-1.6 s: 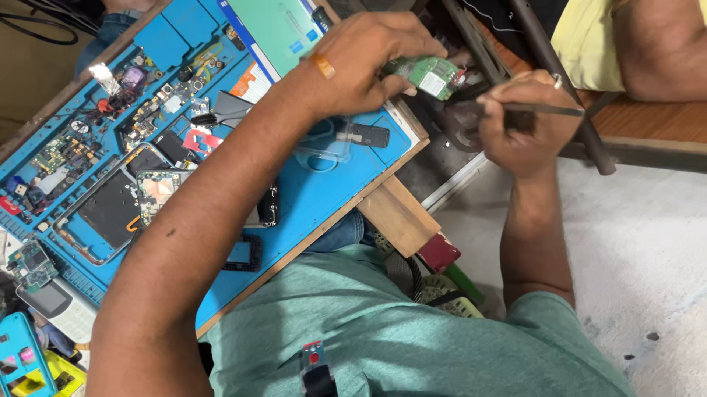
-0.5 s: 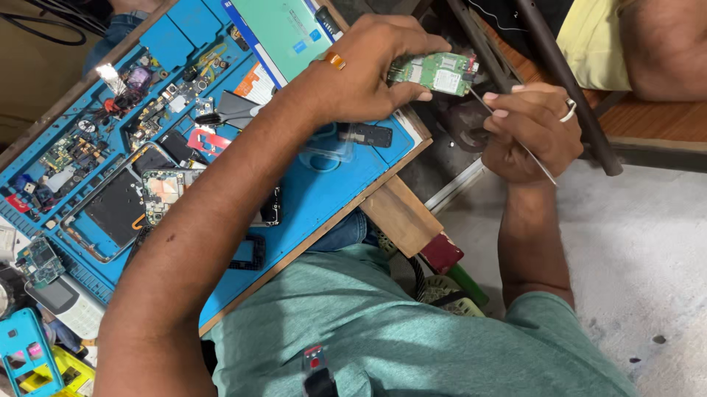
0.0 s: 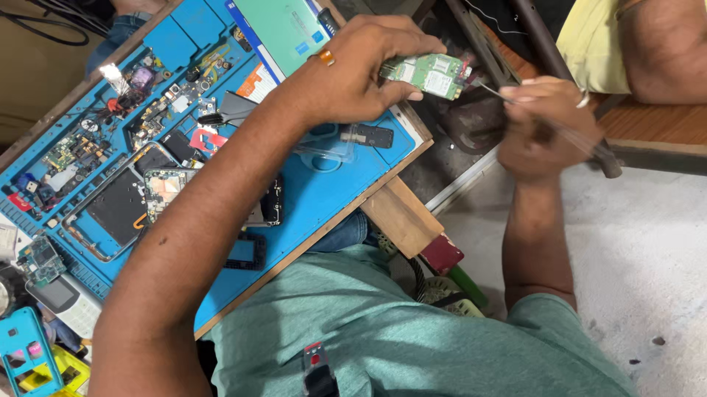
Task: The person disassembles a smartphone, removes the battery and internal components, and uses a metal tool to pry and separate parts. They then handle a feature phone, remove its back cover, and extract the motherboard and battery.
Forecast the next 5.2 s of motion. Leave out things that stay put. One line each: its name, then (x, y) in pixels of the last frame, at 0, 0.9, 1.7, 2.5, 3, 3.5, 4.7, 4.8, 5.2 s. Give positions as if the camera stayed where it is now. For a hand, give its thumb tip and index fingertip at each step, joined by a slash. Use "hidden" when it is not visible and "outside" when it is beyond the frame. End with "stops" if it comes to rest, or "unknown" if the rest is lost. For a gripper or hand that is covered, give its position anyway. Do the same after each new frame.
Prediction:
green circuit board with attached small display: (425, 74) (436, 78) (445, 76) (446, 82) (441, 84) (443, 83) (436, 88) stops
metal tweezers: (541, 119) (550, 109) (533, 92) (546, 92) (545, 91) (545, 101) (561, 87) (559, 92) (548, 84)
left hand: (418, 95)/(444, 46) (423, 99)/(456, 49) (431, 99)/(459, 44) (426, 100)/(456, 52) (419, 101)/(450, 54) (422, 104)/(451, 53) (415, 109)/(445, 61) (415, 109)/(445, 61) (418, 113)/(447, 68)
right hand: (515, 102)/(533, 97) (531, 99)/(543, 91) (523, 81)/(521, 82) (546, 81)/(542, 79) (519, 80)/(534, 74) (517, 85)/(533, 79) (538, 76)/(551, 71) (537, 81)/(550, 74) (526, 71)/(527, 59)

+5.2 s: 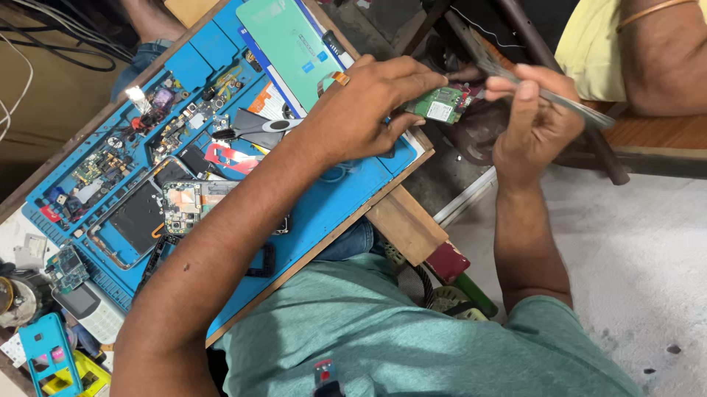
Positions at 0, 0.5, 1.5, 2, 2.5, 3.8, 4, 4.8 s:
green circuit board with attached small display: (437, 104) (437, 107) (433, 114) (419, 108) (144, 174) (218, 237) (262, 228) (263, 201)
metal tweezers: (547, 95) (500, 96) (492, 96) (514, 90) hidden hidden hidden hidden
left hand: (420, 124)/(447, 80) (419, 127)/(447, 85) (419, 132)/(443, 95) (408, 127)/(428, 74) (160, 215)/(143, 137) (225, 249)/(178, 228) (224, 258)/(219, 239) (190, 291)/(152, 277)
right hand: (525, 82)/(525, 70) (479, 92)/(474, 81) (475, 93)/(468, 91) (499, 83)/(494, 72) (354, 168)/(353, 163) (306, 160)/(294, 201) (295, 180)/(288, 220) (278, 224)/(271, 199)

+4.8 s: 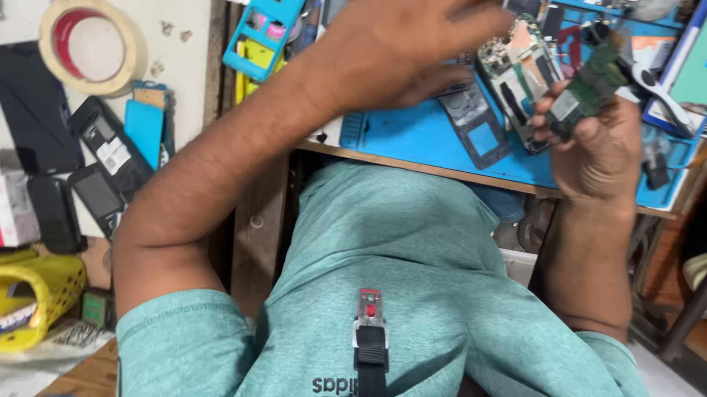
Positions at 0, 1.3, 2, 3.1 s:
green circuit board with attached small display: (585, 93) (512, 101) (504, 137) (634, 119)
black plastic phone inner frame: hidden (450, 113) (441, 112) (461, 132)
left hand: (455, 76)/(488, 28) (414, 123)/(455, 71) (408, 126)/(447, 75) (433, 135)/(460, 99)
right hand: (590, 125)/(564, 96) (481, 136)/(504, 113) (486, 164)/(512, 127) (677, 151)/(592, 129)

